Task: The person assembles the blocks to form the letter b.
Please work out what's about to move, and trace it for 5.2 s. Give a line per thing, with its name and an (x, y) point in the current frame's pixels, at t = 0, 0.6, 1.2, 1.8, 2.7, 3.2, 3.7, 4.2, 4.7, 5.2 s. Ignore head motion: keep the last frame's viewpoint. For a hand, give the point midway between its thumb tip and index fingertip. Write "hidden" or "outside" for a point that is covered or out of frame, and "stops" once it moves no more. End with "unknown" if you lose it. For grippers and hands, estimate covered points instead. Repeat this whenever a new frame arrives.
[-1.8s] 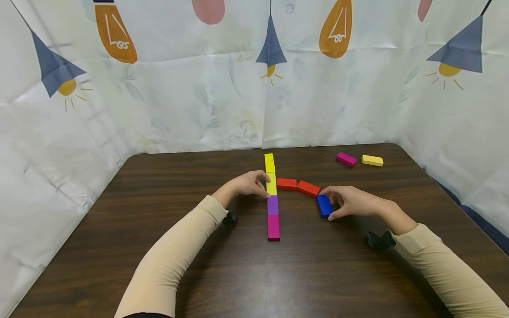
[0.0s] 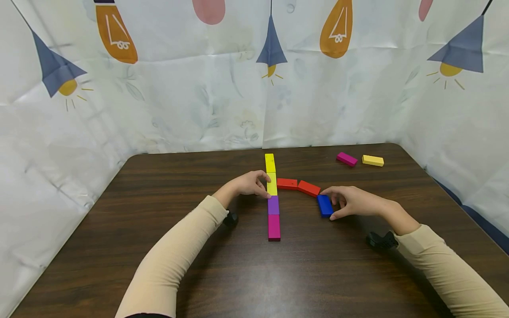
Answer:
right hand: (320, 208) (320, 208) (322, 204) (344, 172) (374, 155) (377, 157) (375, 160) stops

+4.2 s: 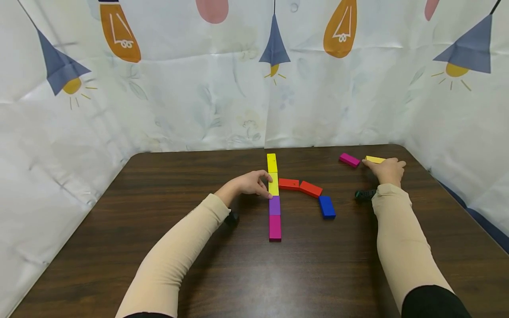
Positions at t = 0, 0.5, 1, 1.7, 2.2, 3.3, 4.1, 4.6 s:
pale yellow block: (376, 160) (376, 160) (376, 161) (376, 160) (372, 159) (350, 168) (336, 183) (325, 195)
right hand: (376, 162) (376, 164) (375, 162) (374, 160) (370, 160) (346, 170) (331, 186) (321, 199)

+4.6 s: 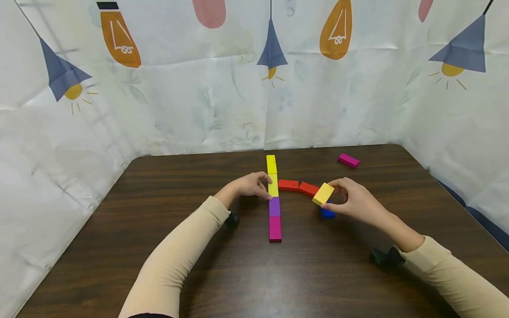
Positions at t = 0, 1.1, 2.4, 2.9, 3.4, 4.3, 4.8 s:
pale yellow block: (323, 194) (313, 224) (313, 227) (314, 228) (318, 228) stops
right hand: (320, 199) (310, 228) (307, 228) (315, 228) (319, 228) (319, 227) (323, 215)

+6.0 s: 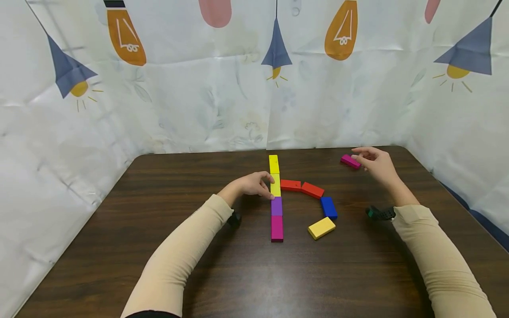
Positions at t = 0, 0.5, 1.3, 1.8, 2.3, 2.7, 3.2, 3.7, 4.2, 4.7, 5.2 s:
magenta block: (351, 162) (351, 162) (350, 160) (351, 160) (353, 161) (354, 158) (349, 160) (340, 164) (331, 177) (326, 184) (318, 194)
right hand: (348, 154) (351, 157) (350, 161) (350, 162) (352, 162) (352, 160) (346, 161) (338, 167) (330, 180) (324, 188) (317, 199)

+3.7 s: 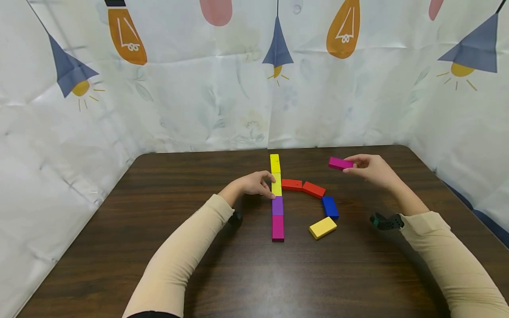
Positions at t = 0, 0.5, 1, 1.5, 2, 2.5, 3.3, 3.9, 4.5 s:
magenta block: (341, 163) (332, 177) (327, 184) (319, 194) (309, 208) (303, 223) (301, 236) stops
right hand: (339, 166) (331, 180) (325, 188) (318, 199) (309, 213) (301, 227) (299, 238) stops

